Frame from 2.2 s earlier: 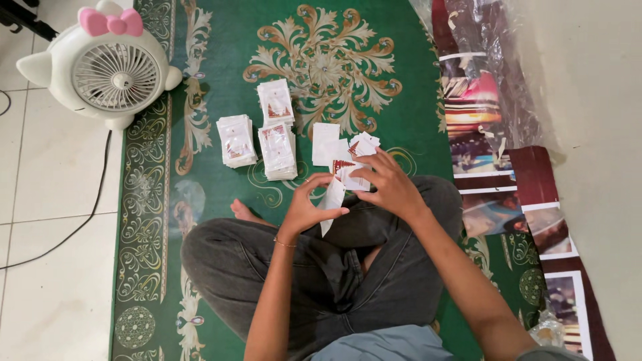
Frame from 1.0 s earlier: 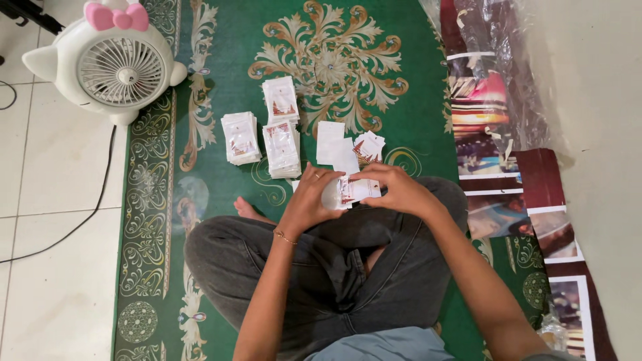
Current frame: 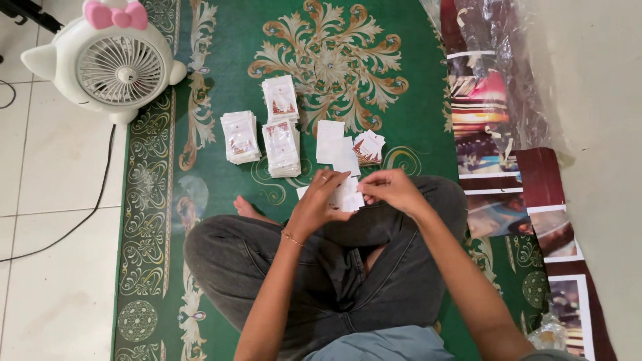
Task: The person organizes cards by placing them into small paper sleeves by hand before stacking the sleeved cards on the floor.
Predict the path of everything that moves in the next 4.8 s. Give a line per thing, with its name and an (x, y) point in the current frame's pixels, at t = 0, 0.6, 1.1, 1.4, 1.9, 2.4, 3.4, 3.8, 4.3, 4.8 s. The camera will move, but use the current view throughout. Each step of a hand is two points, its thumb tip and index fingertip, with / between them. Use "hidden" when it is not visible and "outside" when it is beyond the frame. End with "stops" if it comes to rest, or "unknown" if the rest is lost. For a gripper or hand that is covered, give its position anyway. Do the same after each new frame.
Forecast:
white paper sleeve with clear front: (331, 197) (335, 208) (327, 209) (323, 209) (307, 208) (281, 97) stops
white card with red-brown print: (342, 195) (339, 206) (326, 210) (321, 210) (307, 208) (281, 95) stops
white paper sleeve with clear front: (344, 156) (344, 156) (344, 156) (344, 156) (344, 156) (344, 156) (340, 169) (332, 165) (327, 184) (337, 184)
left hand: (350, 217)/(347, 175) (359, 230)/(353, 187) (322, 208)/(322, 198) (319, 205)/(318, 194) (303, 200)/(298, 179) (267, 191)/(256, 179) (271, 193)/(258, 179) (273, 192)/(265, 179) (317, 189)/(302, 184) (329, 195)/(317, 186)
right hand: (361, 189)/(359, 185) (349, 204)/(353, 193) (348, 195)/(347, 187) (338, 197)/(338, 185) (323, 199)/(321, 196) (298, 104)/(302, 107) (332, 174)/(325, 148) (328, 155)/(331, 151) (341, 162)/(341, 154) (340, 189)/(344, 175)

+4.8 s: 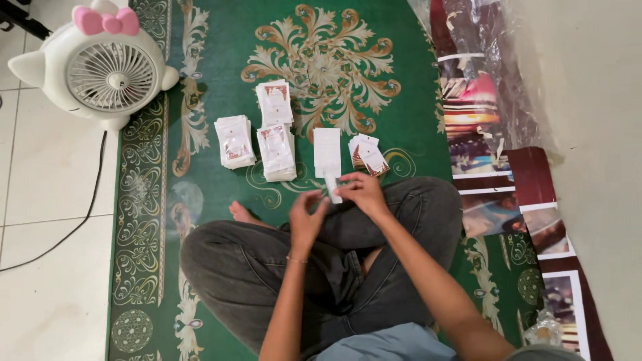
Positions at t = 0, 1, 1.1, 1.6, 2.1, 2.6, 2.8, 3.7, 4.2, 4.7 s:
white paper sleeve with clear front: (333, 188) (327, 185) (326, 185) (313, 195) (314, 195) (312, 195) (311, 195) (317, 185) (321, 187) (323, 181)
left hand: (326, 199)/(313, 190) (324, 201)/(322, 197) (322, 199)/(319, 195) (304, 202)/(303, 200) (306, 204)/(305, 204) (306, 204)/(305, 205) (306, 204)/(304, 205) (323, 196)/(321, 194) (322, 196)/(318, 196) (306, 184)/(290, 176)
right hand: (336, 192)/(340, 179) (324, 206)/(326, 197) (324, 205)/(325, 196) (318, 165)/(322, 139) (322, 171)/(327, 150) (320, 174)/(326, 148) (319, 173)/(324, 145) (325, 198)/(323, 192) (331, 194)/(330, 194) (340, 189)/(337, 181)

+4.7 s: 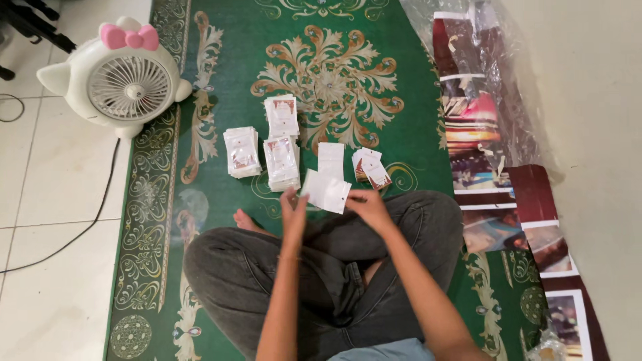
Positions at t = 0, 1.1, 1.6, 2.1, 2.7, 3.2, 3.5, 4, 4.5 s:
white paper sleeve with clear front: (326, 192) (314, 195) (323, 193) (330, 197) (324, 207) (324, 206) (321, 207) (320, 206) (332, 203)
white card with red-brown print: (376, 172) (376, 172) (376, 172) (376, 172) (376, 172) (376, 172) (376, 172) (376, 173) (361, 166)
left hand: (309, 195)/(294, 187) (317, 190)/(318, 188) (307, 195)/(302, 188) (292, 195)/(281, 187) (340, 222)/(337, 187) (338, 221)/(333, 189) (336, 219)/(326, 188) (335, 216)/(322, 186) (348, 219)/(334, 184)
right hand: (342, 201)/(339, 193) (330, 211)/(325, 202) (337, 203)/(339, 197) (342, 200)/(343, 189) (337, 213)/(334, 198) (339, 203)/(337, 196) (376, 169)/(382, 164) (379, 180)/(388, 177) (362, 174)/(365, 170)

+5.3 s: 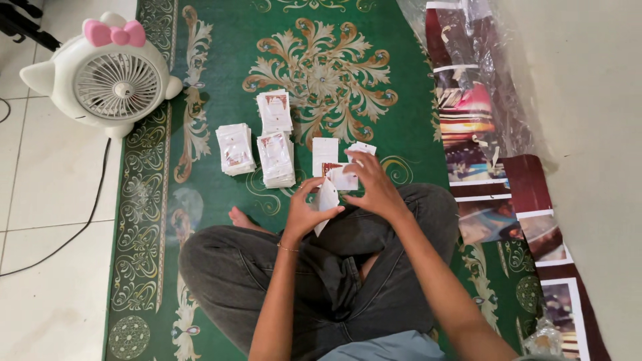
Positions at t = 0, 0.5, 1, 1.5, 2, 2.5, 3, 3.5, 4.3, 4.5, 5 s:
white card with red-brown print: (342, 176) (350, 175) (353, 185) (354, 190) (355, 194) (355, 193) (353, 195) stops
left hand: (344, 211)/(326, 180) (341, 212)/(324, 179) (341, 214)/(329, 175) (340, 216)/(332, 174) (338, 218)/(336, 175) (339, 218)/(334, 176) (342, 222)/(342, 182) (339, 225)/(339, 181) (340, 222)/(339, 182) (339, 223)/(339, 183) (344, 227)/(344, 183)
right hand: (345, 195)/(344, 170) (347, 192)/(347, 180) (352, 203)/(348, 170) (353, 206)/(349, 195) (356, 207)/(352, 197) (356, 210)/(353, 198) (353, 210)/(348, 205) (351, 209)/(347, 206) (349, 211)/(346, 208) (350, 211)/(346, 206) (352, 210)/(345, 193)

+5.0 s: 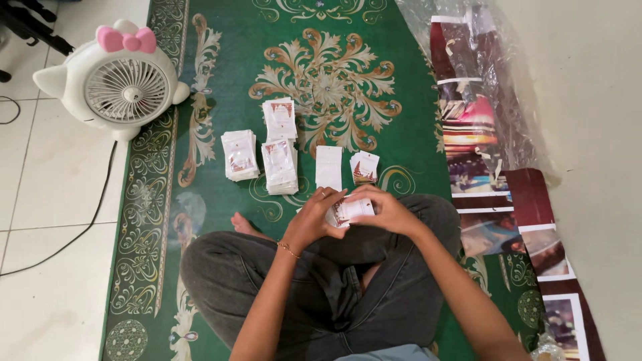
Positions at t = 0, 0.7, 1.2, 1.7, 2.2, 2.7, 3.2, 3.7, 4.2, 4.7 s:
white card with red-brown print: (354, 210) (356, 199) (357, 205) (353, 206) (342, 212) (335, 216) (330, 217) (323, 220) (329, 225) (335, 215)
left hand: (345, 236)/(346, 193) (336, 228)/(334, 181) (340, 228)/(339, 188) (339, 230)/(341, 191) (344, 235)/(345, 196) (349, 240)/(345, 199) (341, 240)/(343, 199) (343, 244)/(342, 201) (351, 252)/(353, 205) (326, 217)/(306, 194)
right hand: (353, 219)/(347, 203) (348, 202)/(353, 195) (349, 208)/(349, 201) (345, 211)/(347, 204) (351, 211)/(355, 210) (344, 216)/(348, 215) (342, 218)/(345, 214) (341, 222)/(340, 214) (343, 229)/(342, 219) (343, 218)/(346, 210)

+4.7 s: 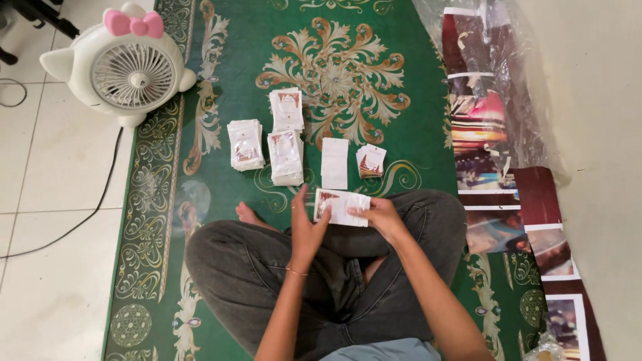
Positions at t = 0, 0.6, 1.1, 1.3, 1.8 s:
white paper sleeve with clear front: (342, 208) (337, 199) (336, 206) (331, 214) (317, 188)
white card with red-brown print: (340, 208) (336, 197) (339, 205) (333, 216) (318, 191)
left hand: (333, 209)/(312, 186) (327, 213)/(319, 204) (328, 210)/(316, 200) (323, 208)/(312, 200) (293, 203)/(286, 198)
right hand: (348, 211)/(351, 203) (349, 206)/(353, 204) (351, 201)/(354, 196) (347, 218)/(350, 207) (331, 196)/(331, 195)

